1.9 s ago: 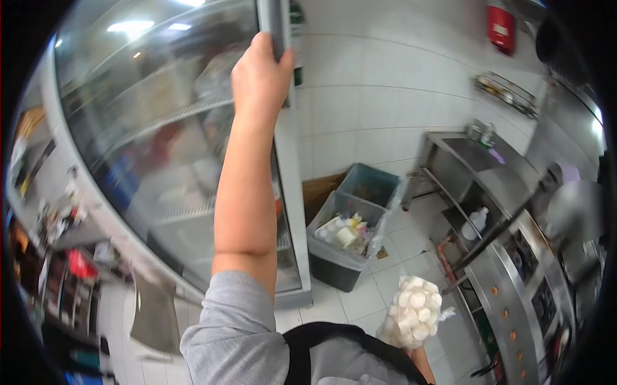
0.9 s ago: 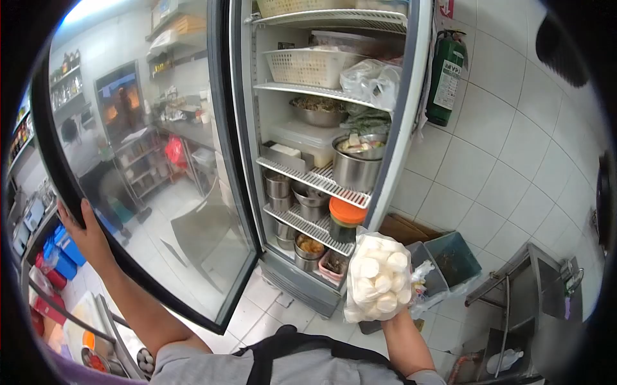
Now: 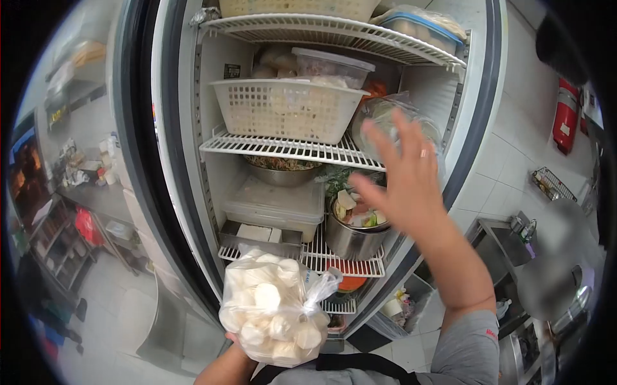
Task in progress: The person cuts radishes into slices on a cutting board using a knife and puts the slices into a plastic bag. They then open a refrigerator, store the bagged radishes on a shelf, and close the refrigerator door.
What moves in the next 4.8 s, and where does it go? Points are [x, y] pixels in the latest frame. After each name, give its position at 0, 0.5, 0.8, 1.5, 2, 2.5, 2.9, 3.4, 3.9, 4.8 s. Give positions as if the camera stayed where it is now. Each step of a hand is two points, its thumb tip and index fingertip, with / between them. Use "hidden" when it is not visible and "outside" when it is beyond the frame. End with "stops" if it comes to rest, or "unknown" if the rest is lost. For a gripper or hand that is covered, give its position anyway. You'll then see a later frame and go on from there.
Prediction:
clear bag of white radish slices: [274, 308] [250, 301] [247, 291] hidden hidden hidden hidden hidden [401, 95] [400, 87]
clear bag of orange carrot slices: [374, 90] [374, 90] [374, 90] [374, 90] [377, 91] [379, 91] [392, 77] [443, 140] [458, 235] [444, 252]
translucent bag of pale green cabbage: [395, 130] [386, 126] stops
left hand: [221, 313]/[261, 263] [197, 293]/[234, 250] [195, 280]/[232, 240] unknown
right hand: [361, 179]/[368, 135] [384, 135]/[382, 123] [386, 157]/[392, 129] [389, 76]/[389, 72] [374, 88]/[375, 88] [381, 80]/[381, 81] [399, 63]/[400, 65] [451, 157]/[460, 144] [477, 248]/[483, 244] [465, 249]/[471, 245]

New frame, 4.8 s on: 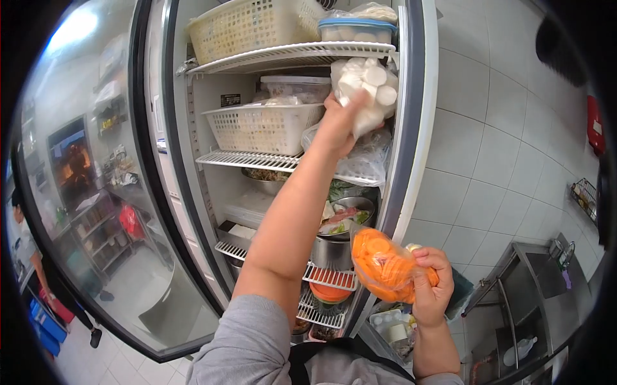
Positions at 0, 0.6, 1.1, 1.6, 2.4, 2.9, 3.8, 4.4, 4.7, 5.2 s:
clear bag of white radish slices: [364, 93] [377, 92] [378, 93] [379, 95] [373, 93] [343, 95] [343, 95] hidden hidden hidden
clear bag of orange carrot slices: [386, 266] [398, 271] [404, 268] [417, 279] [454, 243] [334, 107] [361, 97] [364, 93] [372, 95] [372, 95]
translucent bag of pale green cabbage: [362, 154] [362, 154] [362, 154] [362, 154] [362, 154] [320, 137] [334, 135] [334, 130] [346, 145] [346, 145]
left hand: [348, 78]/[361, 80] [374, 87]/[364, 83] [371, 93]/[368, 87] [382, 107]/[382, 94] [379, 117]/[375, 95] [345, 179]/[359, 156] [334, 174]/[341, 165] [330, 189]/[328, 165] [203, 262]/[196, 251] [42, 259]/[54, 252]
right hand: [413, 266]/[420, 261] [426, 273]/[433, 269] [434, 264]/[442, 260] [444, 279]/[453, 276] [489, 250]/[499, 239] [342, 97]/[334, 85] [357, 93]/[358, 82] [351, 93]/[359, 83] [312, 175]/[308, 155] [291, 341]/[289, 338]

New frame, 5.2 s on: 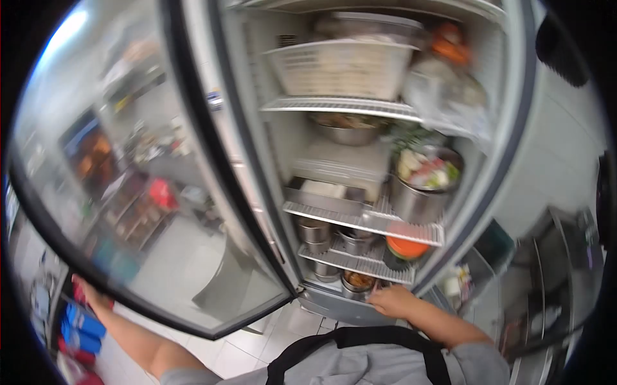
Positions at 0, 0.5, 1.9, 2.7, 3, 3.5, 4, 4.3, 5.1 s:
glass refrigerator door: [125, 173] [120, 230] [295, 249] hidden hidden hidden hidden hidden hidden
left hand: [71, 274]/[83, 259] outside/[96, 363] [216, 373]/[213, 369] [122, 378]/[126, 382] outside outside outside outside unknown
right hand: [375, 306]/[372, 303] [391, 353]/[383, 352] [283, 315]/[285, 306] [122, 370]/[126, 374] [123, 358]/[131, 362] [115, 327]/[116, 327] [93, 372]/[98, 377] [87, 377]/[92, 381] unknown

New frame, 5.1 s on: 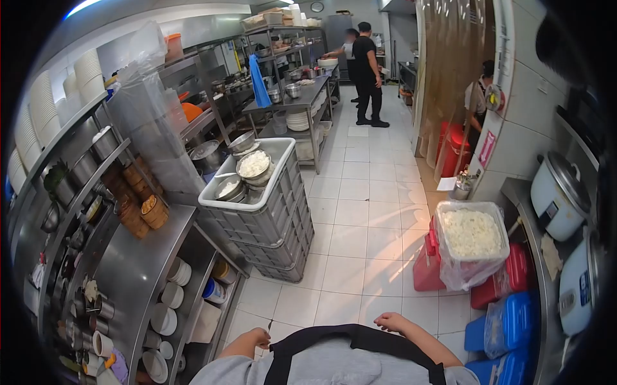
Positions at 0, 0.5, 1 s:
left hand: [273, 339]/[269, 338] [295, 263]/[291, 268] [320, 206]/[318, 207]
right hand: [374, 318]/[374, 321] [397, 278]/[400, 278] [401, 227]/[404, 229]

